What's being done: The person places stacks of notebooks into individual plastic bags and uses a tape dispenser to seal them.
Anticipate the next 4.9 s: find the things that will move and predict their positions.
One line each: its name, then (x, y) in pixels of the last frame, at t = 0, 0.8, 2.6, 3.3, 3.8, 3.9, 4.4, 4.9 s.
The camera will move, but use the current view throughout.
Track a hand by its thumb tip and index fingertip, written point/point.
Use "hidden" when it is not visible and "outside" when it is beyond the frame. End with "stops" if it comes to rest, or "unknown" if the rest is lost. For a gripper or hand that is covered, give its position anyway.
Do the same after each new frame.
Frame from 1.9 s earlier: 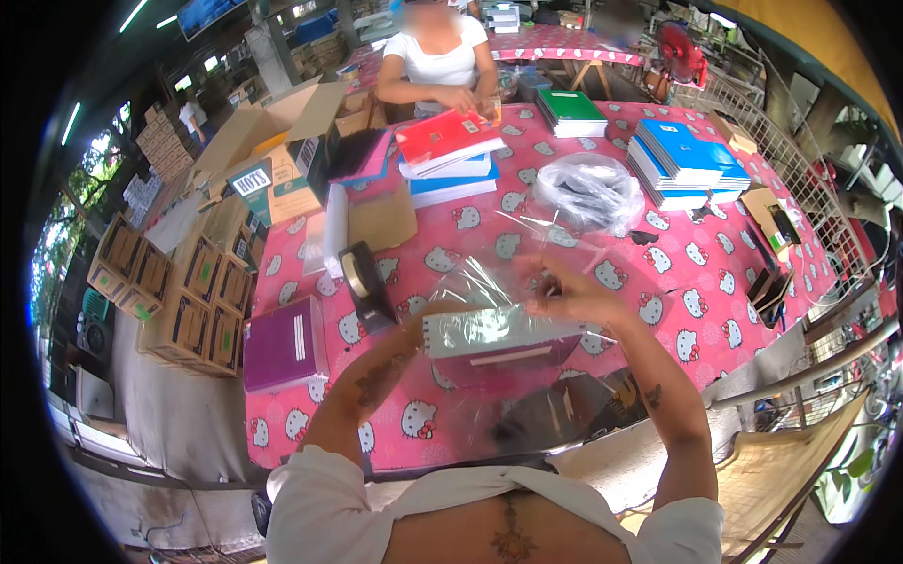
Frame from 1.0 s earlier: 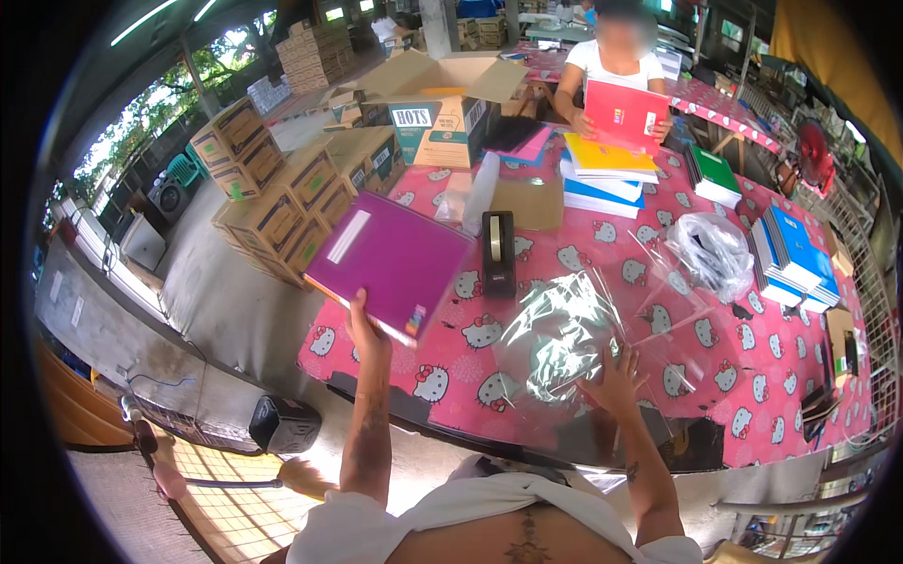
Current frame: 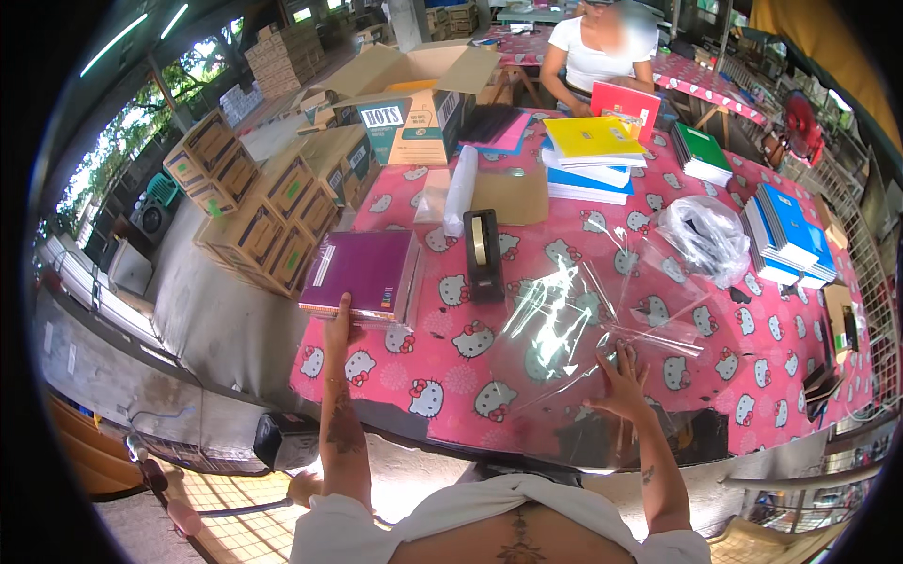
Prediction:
notebook stack with blue and purple covers: (786, 226) (786, 226) (650, 395) (615, 383) (634, 390) (637, 389) (607, 338) (607, 331)
left hand: (346, 293)/(355, 314) (379, 314)/(356, 311) (593, 415)/(605, 353) (575, 387)/(566, 332) (656, 421)/(670, 342) (634, 407)/(646, 337) (581, 327)/(564, 311) (581, 324)/(548, 320)

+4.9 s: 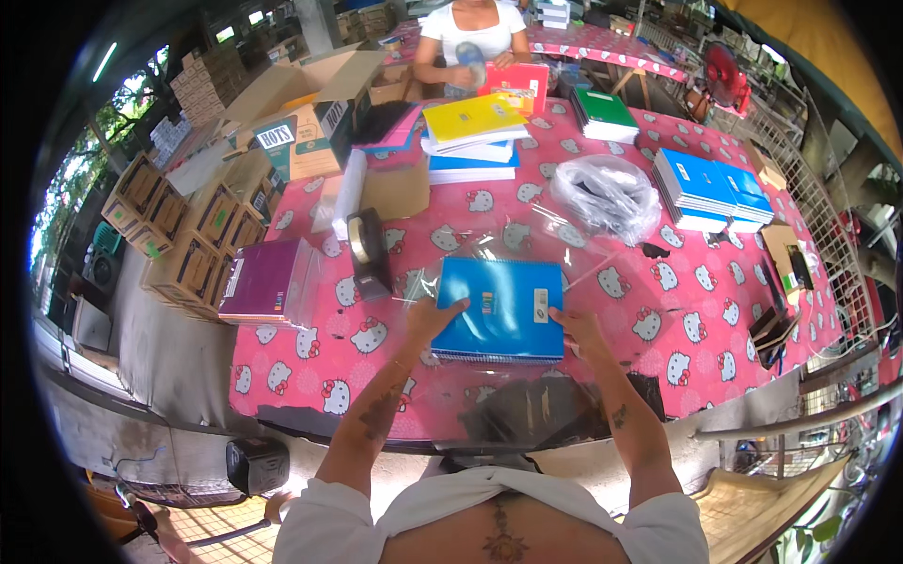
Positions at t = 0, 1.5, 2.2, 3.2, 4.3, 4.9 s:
left hand: (468, 305)/(441, 306) (487, 210)/(485, 201) (489, 297)/(492, 285) (486, 327)/(492, 303) (365, 294)/(357, 293) (497, 330)/(480, 331)
right hand: (550, 310)/(549, 319) (458, 372)/(466, 340) (459, 365)/(464, 330) (505, 360)/(511, 312) (514, 362)/(515, 324) (506, 366)/(512, 329)

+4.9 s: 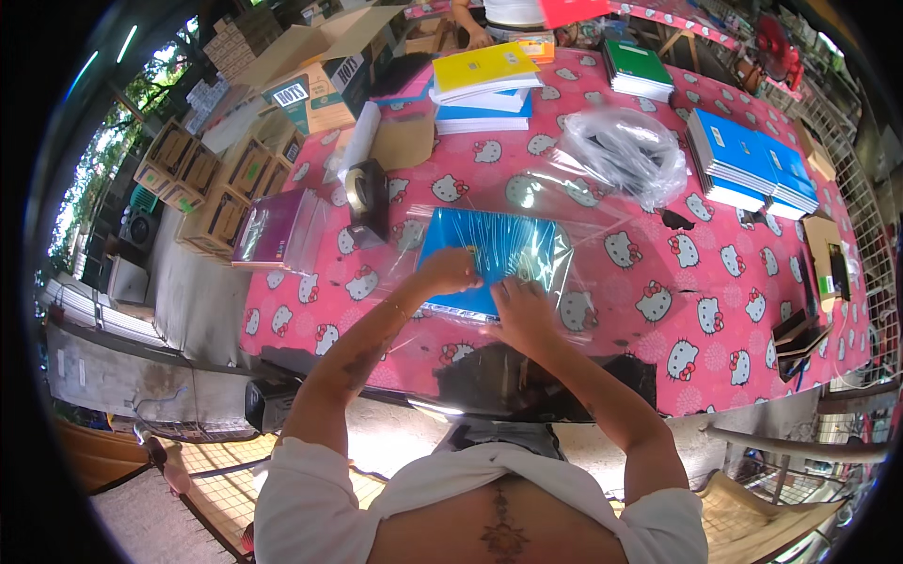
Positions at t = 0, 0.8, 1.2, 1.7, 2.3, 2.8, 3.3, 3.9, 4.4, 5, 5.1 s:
notebook stack with blue and purple covers: (488, 261) (485, 279) (486, 273) (486, 274) (486, 274) (486, 274) (486, 274) (488, 267) (487, 272) stops
clear plastic wrapping sheet: (491, 261) (487, 278) (489, 280) (486, 286) (483, 285) (485, 287) (489, 285) (490, 262) (486, 263) (493, 264) (494, 265)
left hand: (484, 289)/(468, 288) (460, 296)/(448, 277) (451, 310)/(440, 273) (455, 381)/(450, 345) (431, 324)/(423, 306) (448, 348)/(452, 338) (456, 359)/(465, 339) (479, 319)/(480, 314) (376, 223)/(364, 219) (357, 235)/(354, 235) (408, 260)/(405, 257)
right hand: (486, 328)/(496, 289) (539, 267)/(541, 256) (524, 326)/(550, 296) (495, 383)/(508, 350) (534, 338)/(544, 330) (511, 361)/(508, 340) (501, 361)/(504, 344) (491, 328)/(491, 317) (494, 323)/(552, 279) stops

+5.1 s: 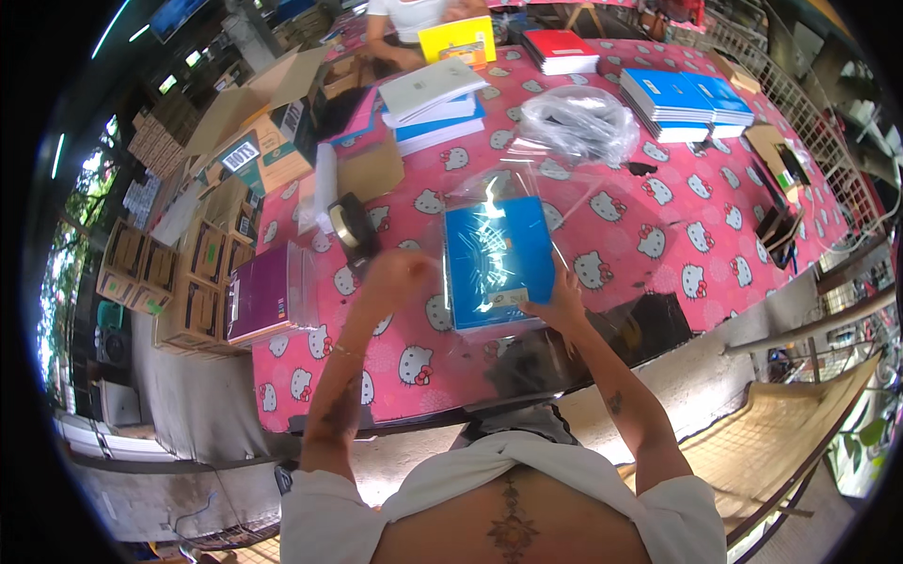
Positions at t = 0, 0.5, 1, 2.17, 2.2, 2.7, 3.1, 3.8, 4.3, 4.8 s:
notebook stack with blue and purple covers: (498, 265) (492, 260) (503, 261) (416, 285) (418, 285) (444, 308) (416, 309) (445, 307) (459, 298) (464, 298)
clear plastic wrapping sheet: (497, 257) (494, 252) (504, 252) (410, 277) (411, 277) (421, 306) (383, 317) (410, 304) (448, 288) (461, 279)
left hand: (421, 275)/(415, 275) (495, 307)/(488, 291) (466, 245)/(442, 225) (389, 322)/(347, 286) (390, 320)/(349, 281) (337, 266)/(340, 267) (365, 267)/(367, 270) (361, 243)/(371, 228) (425, 233)/(433, 224) (406, 246)/(414, 235)
right hand: (522, 309)/(557, 252) (511, 311)/(548, 253) (517, 266)/(555, 230) (449, 279)/(448, 222) (454, 278)/(459, 218) (480, 286)/(480, 219) (372, 303)/(366, 259) (429, 309)/(424, 272) (521, 306)/(509, 246) (518, 331)/(482, 282)

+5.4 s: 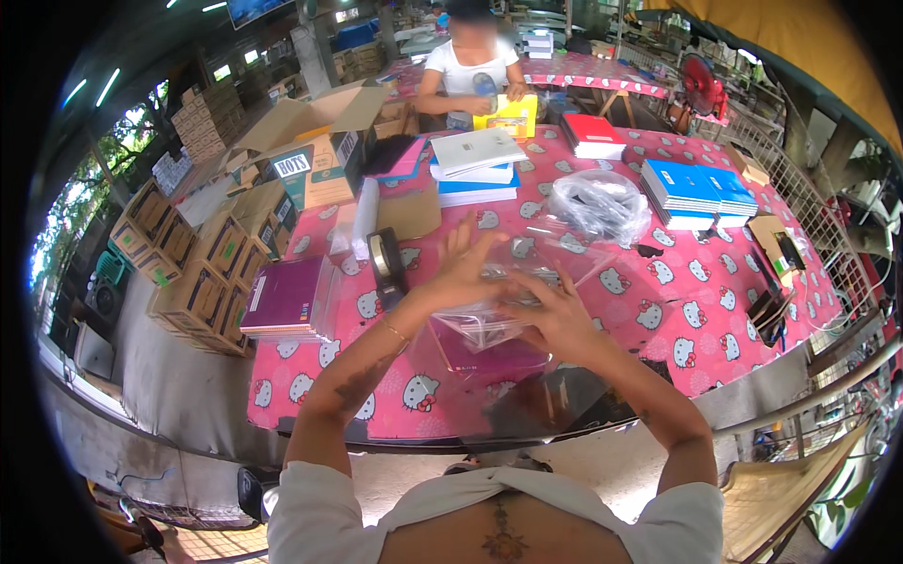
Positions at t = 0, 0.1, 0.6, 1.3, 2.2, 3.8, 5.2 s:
clear plastic wrapping sheet: (488, 319) (490, 309) (500, 305) (498, 306) (488, 316) (499, 310) (481, 313)
left hand: (505, 284)/(501, 237) (489, 303)/(497, 254) (465, 252)/(462, 226) (465, 271)/(474, 264) (454, 317)/(463, 284) (461, 331)/(455, 262) (379, 280)/(379, 283)
right hand: (517, 331)/(501, 308) (518, 302)/(508, 290) (498, 252)/(498, 235) (478, 243)/(476, 214) (531, 336)/(512, 287) (531, 328)/(539, 254) (518, 287)/(514, 267)

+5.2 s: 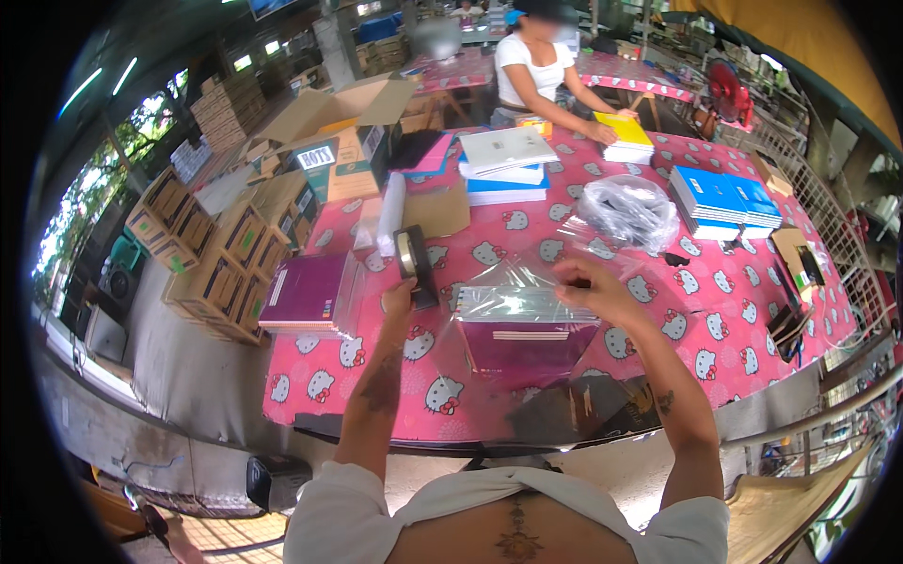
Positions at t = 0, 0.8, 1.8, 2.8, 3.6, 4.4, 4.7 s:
notebook stack with blue and purple covers: (525, 329) (534, 328) (523, 321) (311, 280) stops
clear plastic wrapping sheet: (522, 319) (535, 316) (524, 316) (317, 286) (329, 285) stops
blue notebook stack: (708, 195) (708, 195) (708, 195) (708, 195) (708, 195) (738, 194) (652, 307)
left hand: (415, 277)/(415, 279) (523, 264)/(518, 254) (492, 354)/(489, 322) (285, 298)/(286, 310) (547, 392)/(531, 358) (594, 376)/(569, 348) (599, 322)/(585, 267)
right hand: (560, 294)/(556, 273) (567, 294)/(557, 262) (568, 326)/(575, 298) (538, 371)/(543, 327) (748, 213)/(743, 224) (749, 177)/(761, 165) (707, 298)/(711, 252)

